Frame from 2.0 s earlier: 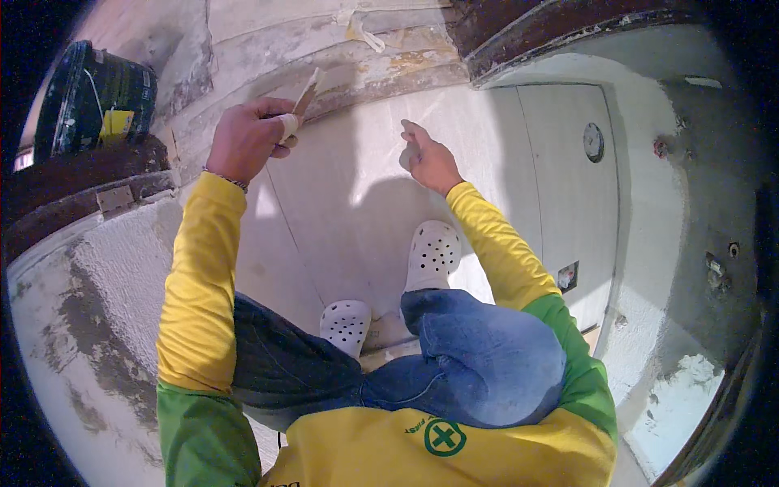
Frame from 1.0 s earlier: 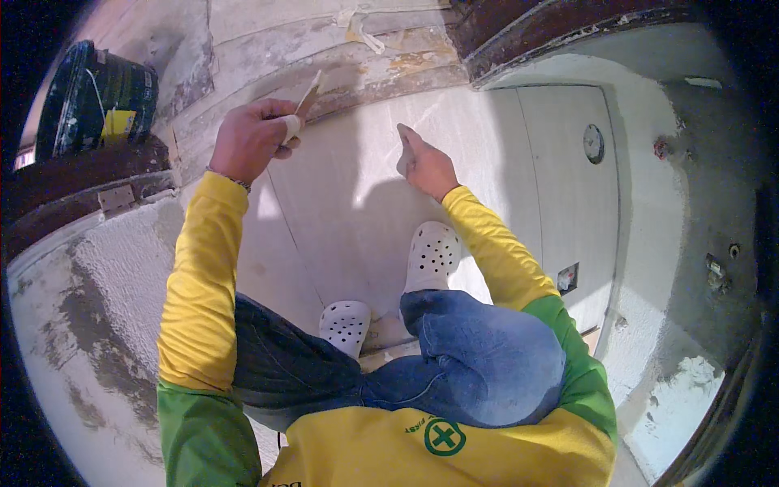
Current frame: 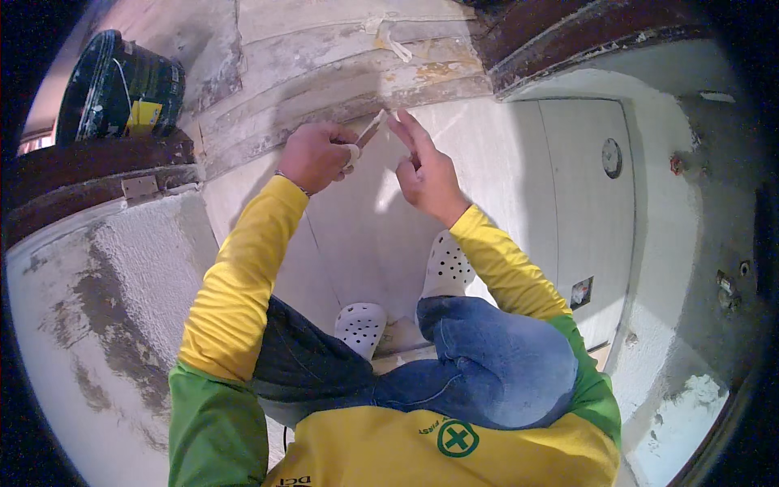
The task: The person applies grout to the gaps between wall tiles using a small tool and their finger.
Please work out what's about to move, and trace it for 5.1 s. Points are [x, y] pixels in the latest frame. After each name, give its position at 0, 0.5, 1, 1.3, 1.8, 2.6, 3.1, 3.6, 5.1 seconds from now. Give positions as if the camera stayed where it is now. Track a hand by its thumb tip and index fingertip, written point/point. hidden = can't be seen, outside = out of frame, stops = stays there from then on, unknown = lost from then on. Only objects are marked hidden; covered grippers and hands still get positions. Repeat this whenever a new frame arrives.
small grout spatula: [369, 131] [348, 121] [343, 112] [343, 111] [341, 109] [344, 107] [344, 106] [388, 89] [515, 179]
left hand: [353, 147]/[357, 141] [333, 143]/[339, 136] [329, 130]/[334, 125] [330, 130]/[336, 123] [325, 130]/[336, 121] [332, 125]/[336, 118] [333, 124]/[335, 118] [363, 116]/[372, 105] [480, 221]/[475, 182]
right hand: [408, 161]/[407, 108] [432, 167]/[431, 126] [433, 175]/[423, 137] [424, 186]/[408, 152] [429, 179]/[420, 139] [410, 222]/[388, 192] [414, 199]/[395, 167] [437, 199]/[430, 168] [563, 243]/[637, 182]

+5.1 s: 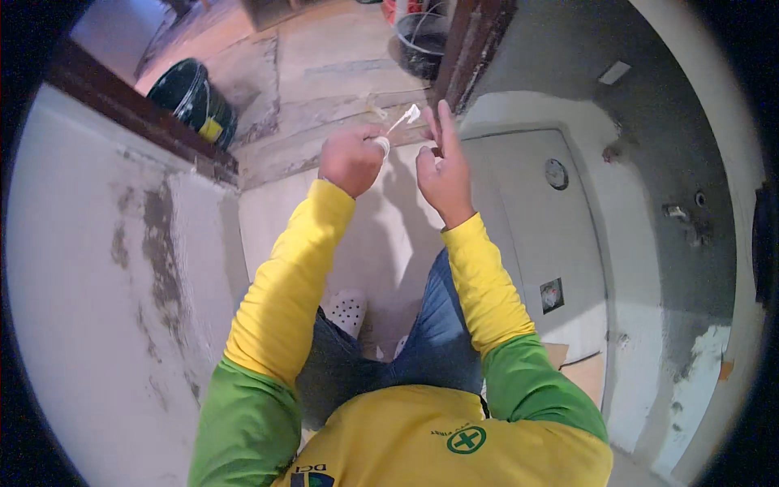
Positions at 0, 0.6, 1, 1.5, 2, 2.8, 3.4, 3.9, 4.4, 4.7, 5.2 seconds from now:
small grout spatula: [398, 123] [336, 153] [324, 154] [258, 163] [416, 318] [405, 321] [397, 310] [402, 307] [403, 306] [403, 309] [402, 313]
left hand: [383, 138]/[385, 131] [323, 168]/[321, 160] [309, 175]/[312, 168] [248, 192]/[250, 180] [390, 345]/[400, 326] [377, 362]/[387, 317] [377, 344]/[384, 309] stops
right hand: [430, 146]/[446, 101] [398, 162]/[398, 115] [360, 163]/[346, 122] [361, 165]/[360, 138] [384, 231]/[384, 222] [375, 223]/[375, 202] [364, 236]/[360, 211] [371, 234]/[371, 209] [362, 239]/[360, 213] [345, 258]/[335, 243] [381, 229]/[384, 210]

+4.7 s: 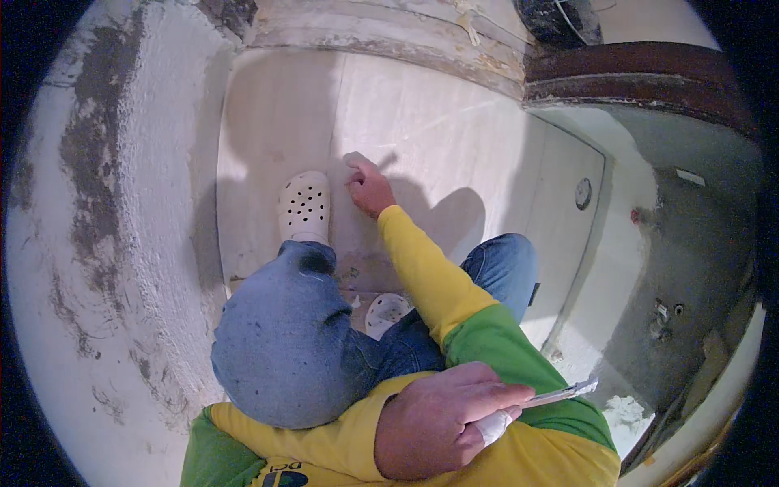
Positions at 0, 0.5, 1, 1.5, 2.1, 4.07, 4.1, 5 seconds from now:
small grout spatula: [553, 397] [549, 400] [552, 396] [547, 394] [539, 400] [352, 156] [351, 156] [318, 156]
right hand: [355, 178]/[349, 155] [408, 158]/[420, 138] [386, 159]/[394, 131] [361, 176]/[367, 145] [375, 164]/[380, 136] [375, 175]/[385, 128] [374, 175]/[384, 128] [394, 159]/[402, 136]

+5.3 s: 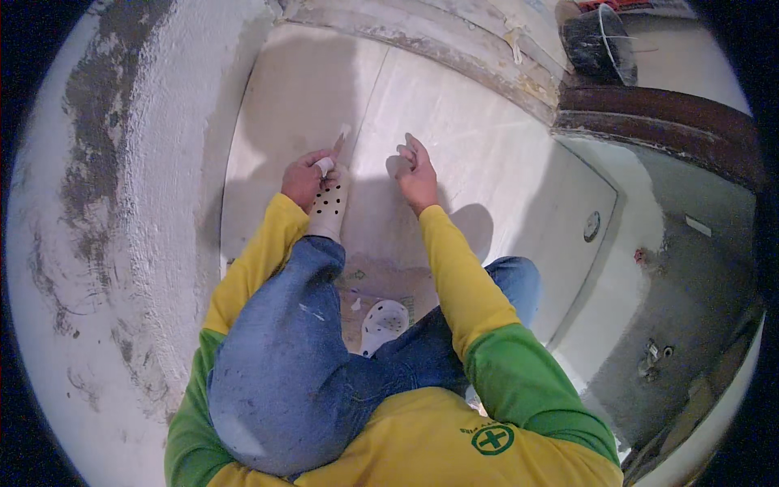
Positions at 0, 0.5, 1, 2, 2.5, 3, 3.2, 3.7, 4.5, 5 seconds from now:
right hand: [404, 166]/[412, 133] [391, 172]/[401, 136] [368, 177]/[376, 140] [360, 184]/[365, 146] [391, 168]/[403, 134] [363, 183]/[364, 146] [364, 189]/[367, 162] [379, 178]/[385, 139] [375, 172]/[379, 146] [365, 179]/[367, 146]

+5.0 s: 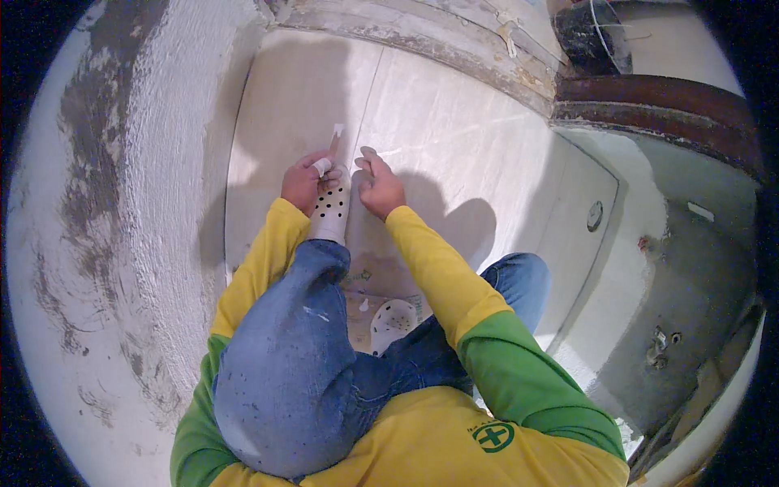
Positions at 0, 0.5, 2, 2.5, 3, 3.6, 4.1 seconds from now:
small grout spatula: [333, 145] [331, 145] [581, 234] [507, 331] [482, 343] [476, 351] hidden
left hand: [327, 156]/[332, 150] [328, 157]/[334, 150] [567, 244]/[570, 226] [547, 214]/[554, 198] [540, 193]/[543, 176] [571, 211]/[574, 195] [597, 237]/[623, 231]
right hand: [366, 179]/[366, 147] [381, 183]/[385, 168] [594, 272]/[577, 240] [506, 332]/[505, 329] [482, 348]/[479, 350] [485, 369]/[481, 368] [526, 336]/[529, 329]

